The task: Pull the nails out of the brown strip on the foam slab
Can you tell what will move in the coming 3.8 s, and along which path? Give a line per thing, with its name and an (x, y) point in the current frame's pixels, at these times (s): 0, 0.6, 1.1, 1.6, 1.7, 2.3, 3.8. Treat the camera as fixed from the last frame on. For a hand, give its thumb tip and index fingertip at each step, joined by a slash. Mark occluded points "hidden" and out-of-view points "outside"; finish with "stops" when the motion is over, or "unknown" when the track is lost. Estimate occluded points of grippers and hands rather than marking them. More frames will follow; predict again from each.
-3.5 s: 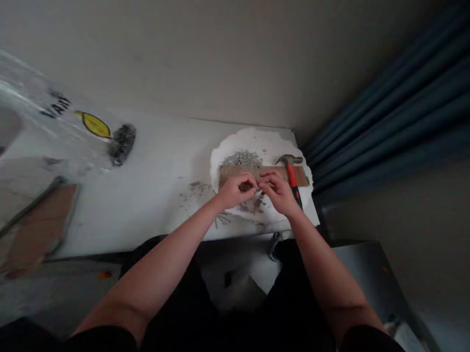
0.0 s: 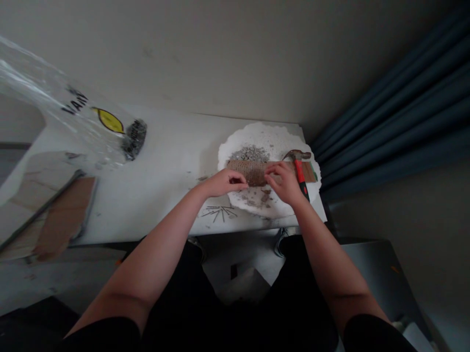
thin metal nail: hidden hidden hidden hidden hidden (252, 184) (215, 201)
left hand: (247, 189)/(245, 191) (216, 205)/(217, 200) (218, 200)/(219, 193) (219, 198)/(219, 192) (217, 197)/(216, 191) (248, 184)/(250, 182) (216, 197)/(217, 193)
right hand: (265, 177)/(263, 178) (264, 184)/(262, 186) (263, 184)/(262, 187) (264, 184)/(262, 185) (263, 185)/(261, 185) (255, 185)/(253, 187) (260, 184)/(258, 186)

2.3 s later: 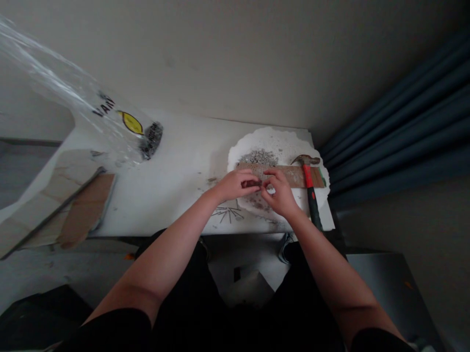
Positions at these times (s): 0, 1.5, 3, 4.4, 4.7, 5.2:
thin metal nail: (261, 187) (223, 202) (223, 200) (223, 200) hidden hidden
left hand: (257, 186)/(259, 184) (225, 198)/(225, 194) (226, 198)/(226, 194) (218, 193)/(217, 191) (222, 196)/(221, 191) (221, 183)/(217, 181)

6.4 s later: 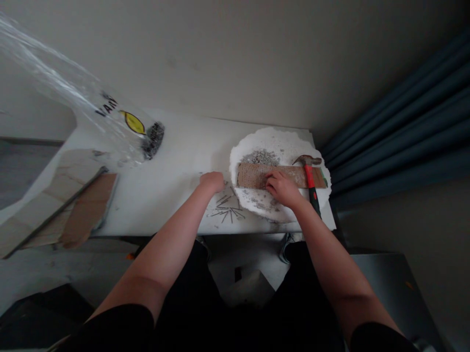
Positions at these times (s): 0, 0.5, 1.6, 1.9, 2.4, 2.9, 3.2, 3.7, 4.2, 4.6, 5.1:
thin metal nail: hidden hidden hidden hidden hidden (271, 182) (257, 186) hidden hidden hidden hidden
left hand: (222, 184)/(220, 182) (244, 171)/(245, 165) (226, 177)/(225, 180) (227, 177)/(225, 180) (227, 179)/(227, 179) (224, 188)/(222, 185) (255, 190)/(254, 190) (219, 196)/(219, 193) (223, 193)/(221, 188) (225, 193)/(223, 188) (226, 194)/(224, 191)

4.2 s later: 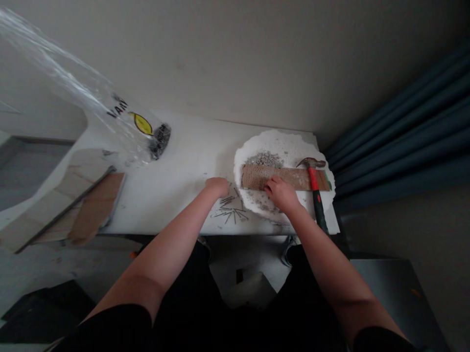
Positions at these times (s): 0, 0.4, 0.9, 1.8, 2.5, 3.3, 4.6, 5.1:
left hand: (227, 194)/(225, 189) (228, 194)/(227, 189) (229, 195)/(227, 192) (229, 195)/(228, 191) (234, 169)/(232, 173) (224, 194)/(224, 191) (226, 192)/(226, 194) (214, 182)/(213, 182)
right hand: (266, 188)/(266, 189) (266, 190)/(264, 191) (264, 187)/(264, 189) (278, 176)/(274, 175) (269, 184)/(267, 183) unknown

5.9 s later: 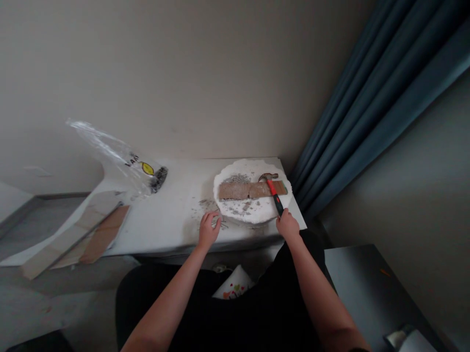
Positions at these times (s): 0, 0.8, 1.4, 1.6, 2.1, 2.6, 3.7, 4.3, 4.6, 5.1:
claw hammer with red and black handle: (274, 193) (281, 180) stops
left hand: (219, 217)/(220, 214) (243, 197)/(243, 185) (249, 194)/(245, 183) (246, 192)/(245, 181) (249, 197)/(247, 184) (255, 200)/(255, 186) (250, 200)/(257, 186) (248, 200)/(253, 186) (243, 201)/(248, 187) (235, 193)/(234, 192)
right hand: (279, 217)/(283, 213) (291, 199)/(293, 194) (289, 203)/(291, 198) (288, 203)/(291, 198) (290, 198)/(292, 193) stops

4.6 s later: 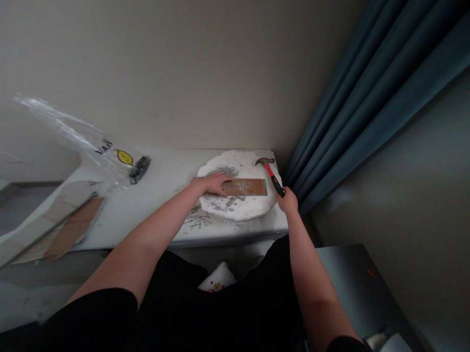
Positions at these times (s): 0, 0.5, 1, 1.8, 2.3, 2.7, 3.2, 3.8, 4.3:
left hand: (228, 197)/(235, 181) (219, 188)/(220, 186) (220, 189)/(223, 185) (221, 189)/(227, 181) (221, 187)/(226, 179) (230, 196)/(222, 176) unknown

